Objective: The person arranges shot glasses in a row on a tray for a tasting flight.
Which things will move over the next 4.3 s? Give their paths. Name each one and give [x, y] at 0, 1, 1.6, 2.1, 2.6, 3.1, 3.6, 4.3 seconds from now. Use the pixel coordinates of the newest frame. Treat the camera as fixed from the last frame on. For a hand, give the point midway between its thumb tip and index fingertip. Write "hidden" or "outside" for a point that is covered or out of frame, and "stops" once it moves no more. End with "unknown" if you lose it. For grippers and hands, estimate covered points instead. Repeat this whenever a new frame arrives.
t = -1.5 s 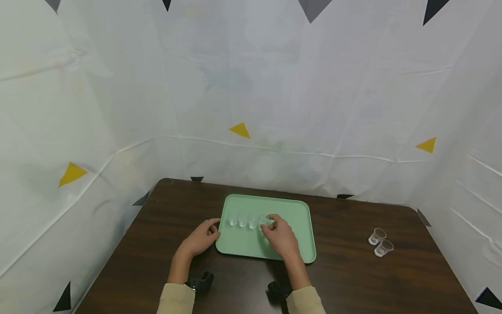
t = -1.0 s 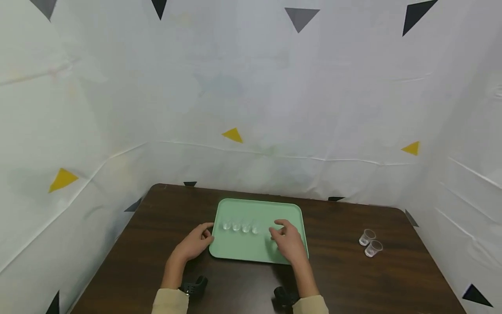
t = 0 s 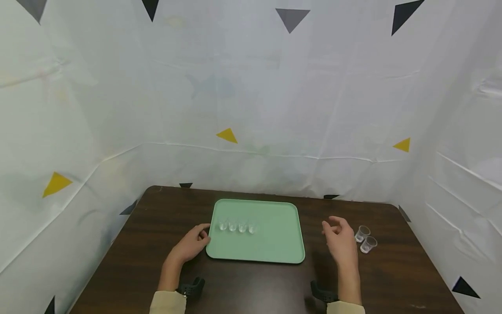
clear shot glass: [369, 244] [369, 244] [370, 243] [369, 243] [370, 243] [370, 238] [350, 225] [306, 220]
right hand: [325, 217] [372, 234] [367, 240] [363, 239] [366, 238] [367, 232] [346, 220] [304, 216]

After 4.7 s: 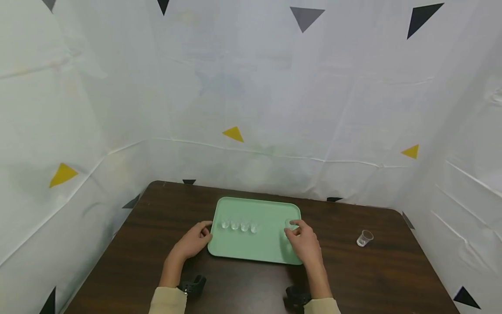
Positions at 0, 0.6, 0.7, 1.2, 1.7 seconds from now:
clear shot glass: [290, 227] [276, 227] [275, 227] [267, 227] [265, 227]
right hand: [288, 223] [275, 224] [273, 223] [267, 223] [264, 222]

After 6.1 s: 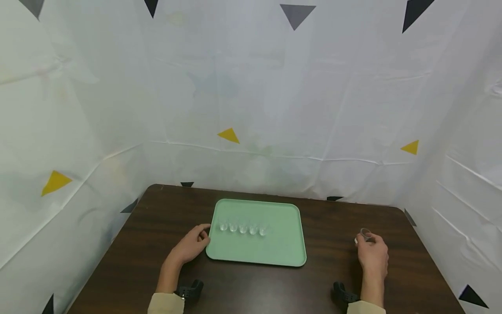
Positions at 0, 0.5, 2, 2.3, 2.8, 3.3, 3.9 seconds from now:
clear shot glass: [362, 235] [359, 235] [317, 225] [310, 225] [294, 227] [281, 229] [276, 229]
right hand: [360, 230] [358, 229] [314, 219] [307, 219] [291, 223] [279, 225] [275, 225]

